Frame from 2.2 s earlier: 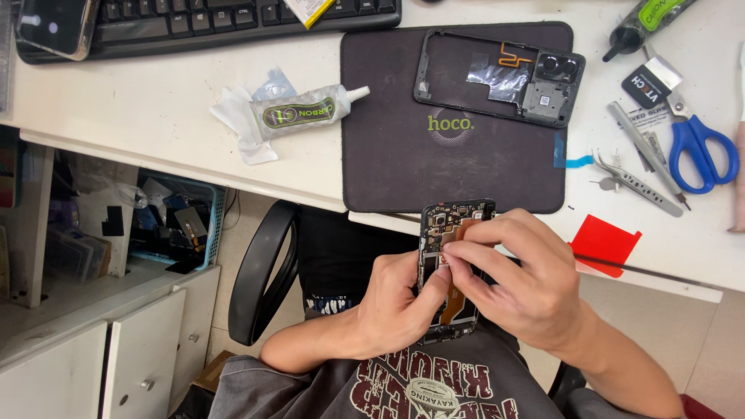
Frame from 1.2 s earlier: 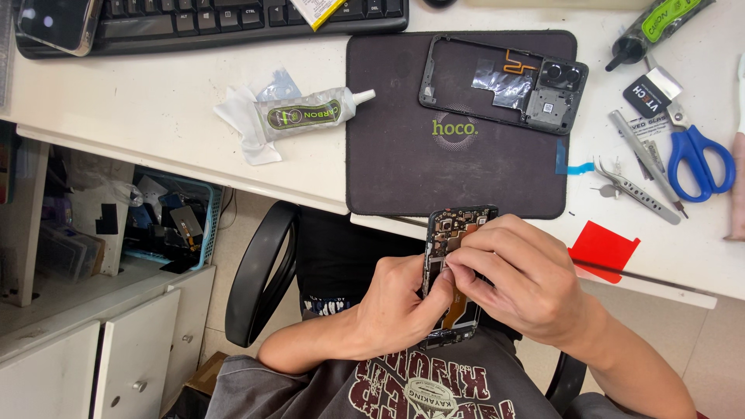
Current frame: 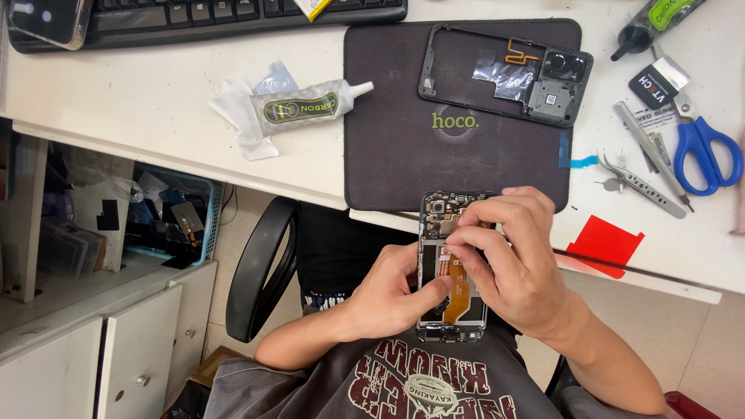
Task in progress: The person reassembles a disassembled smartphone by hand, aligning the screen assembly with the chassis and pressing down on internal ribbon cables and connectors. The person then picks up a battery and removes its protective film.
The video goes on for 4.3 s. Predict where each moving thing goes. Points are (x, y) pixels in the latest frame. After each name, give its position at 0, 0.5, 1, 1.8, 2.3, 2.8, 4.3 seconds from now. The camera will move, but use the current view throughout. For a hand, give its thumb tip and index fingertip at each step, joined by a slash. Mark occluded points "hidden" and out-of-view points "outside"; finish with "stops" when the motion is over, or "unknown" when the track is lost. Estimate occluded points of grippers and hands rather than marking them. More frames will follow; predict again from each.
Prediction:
opened smartphone with exposed board and orange ribbon cables: (455, 268) (455, 270) (452, 272) (449, 277) (449, 279) (448, 281) (456, 294)
left hand: (448, 279)/(449, 274) (446, 264)/(445, 280) (442, 253)/(443, 275) (435, 258)/(429, 283) (437, 264)/(422, 292) (437, 271)/(427, 295) (452, 302)/(432, 311)
right hand: (451, 247)/(460, 237) (452, 253)/(458, 242) (454, 259)/(456, 247) (449, 274)/(443, 261) (450, 275)/(441, 264) (446, 286)/(439, 269) (453, 295)/(456, 276)

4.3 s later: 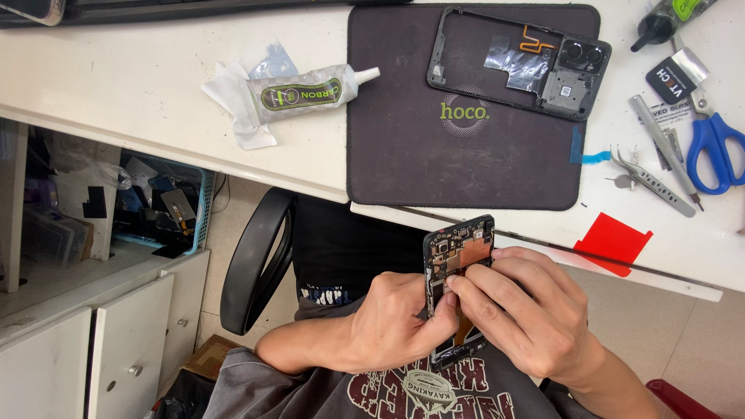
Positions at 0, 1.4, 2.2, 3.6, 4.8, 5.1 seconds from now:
opened smartphone with exposed board and orange ribbon cables: (459, 291) (466, 297) (461, 292) (460, 279) (457, 239) (454, 242)
left hand: (453, 299)/(432, 308) (458, 304)/(442, 310) (453, 294)/(440, 304) (450, 278)/(441, 295) (450, 261)/(456, 256) (441, 245)/(451, 256)
right hand: (456, 292)/(460, 274) (453, 289)/(465, 274) (454, 291)/(457, 275) (464, 291)/(484, 272) (454, 249)/(453, 220) (450, 260)/(449, 226)

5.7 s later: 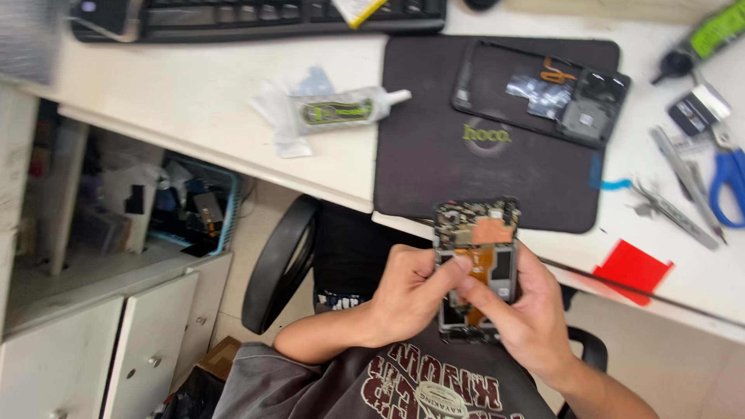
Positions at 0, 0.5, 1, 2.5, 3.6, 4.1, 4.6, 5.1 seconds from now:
left hand: (462, 260)/(458, 291) (459, 257)/(447, 260) (456, 258)/(466, 233) (448, 259)/(453, 253) (453, 264)/(461, 255) stops
right hand: (463, 285)/(472, 249) (465, 274)/(467, 240) (455, 276)/(462, 241) (469, 252)/(474, 240) (469, 257)/(477, 244) (469, 260)/(479, 248) stops

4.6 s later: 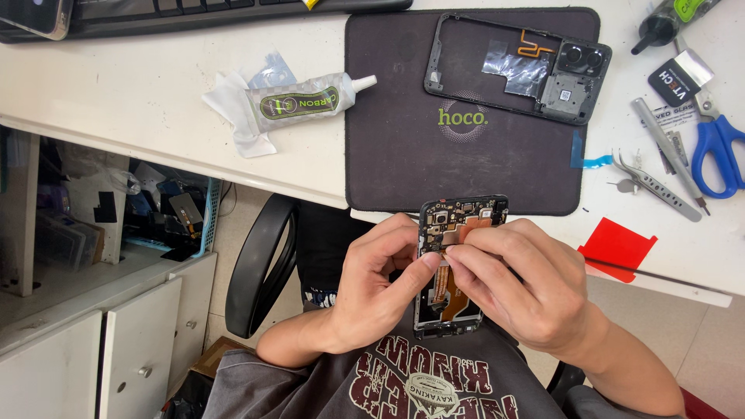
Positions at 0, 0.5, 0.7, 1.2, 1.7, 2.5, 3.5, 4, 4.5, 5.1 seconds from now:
opened smartphone with exposed board and orange ribbon cables: (456, 267) (454, 268) (452, 269) (451, 268) (448, 254) (450, 261) (449, 264) (456, 265) (455, 263) (450, 194)
left hand: (434, 259)/(444, 242) (441, 262)/(444, 242) (439, 260)/(439, 239) (436, 252)/(442, 238) (432, 234)/(433, 231) (433, 253)/(436, 240) (437, 259)/(447, 238) (441, 258)/(451, 237) (445, 256)/(450, 232) (437, 188)/(438, 176)
right hand: (452, 252)/(460, 243) (448, 257)/(460, 244) (448, 261)/(455, 245) (457, 259)/(467, 242) (433, 284)/(462, 201) (438, 272)/(439, 259) (440, 269)/(438, 263) (449, 295)/(451, 254) (448, 289)/(451, 246) (477, 230)/(509, 160)

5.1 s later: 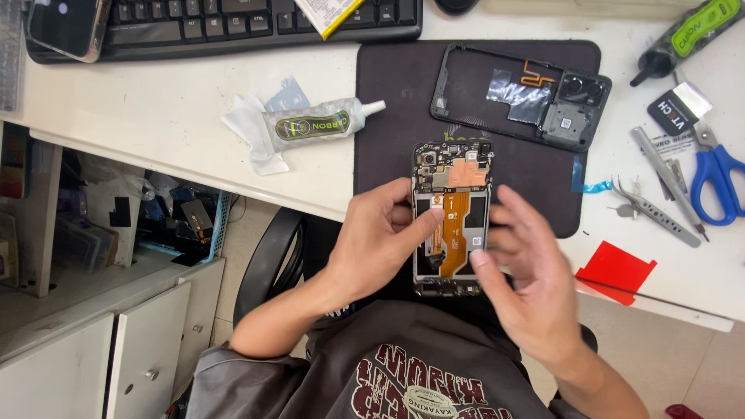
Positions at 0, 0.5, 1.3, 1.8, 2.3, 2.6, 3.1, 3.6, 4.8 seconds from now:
opened smartphone with exposed board and orange ribbon cables: (452, 219) (438, 192) (419, 181) (409, 200) stops
left hand: (439, 213)/(440, 201) (410, 197)/(366, 125) (406, 206)/(393, 175) (397, 214)/(378, 194) (394, 213)/(395, 185) (383, 226)/(392, 187) (385, 219)/(392, 182) (387, 223)/(392, 185) (397, 220)/(391, 187)
right hand: (476, 255)/(508, 188) (469, 191)/(456, 144) (446, 159)/(442, 130) (486, 134)/(478, 110) (426, 193)/(414, 174) (418, 191)/(404, 176) (421, 192)/(409, 179) (419, 198)/(408, 183) (414, 194)/(409, 179)

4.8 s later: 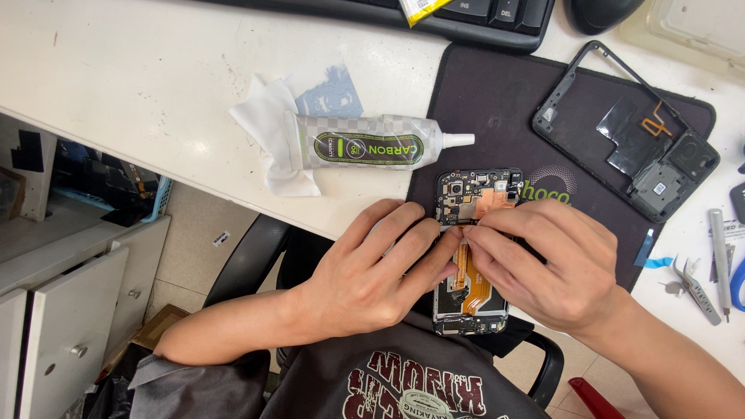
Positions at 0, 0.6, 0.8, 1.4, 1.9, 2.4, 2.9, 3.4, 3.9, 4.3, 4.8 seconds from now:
right hand: (469, 236)/(477, 226) (471, 234)/(476, 222) (472, 236)/(474, 219) (472, 228)/(472, 217) (471, 236)/(473, 226) (471, 232)/(471, 223) (470, 230)/(470, 222) (479, 238)/(471, 218) (472, 232)/(471, 219) (476, 243)/(467, 220) (478, 241)/(462, 217)

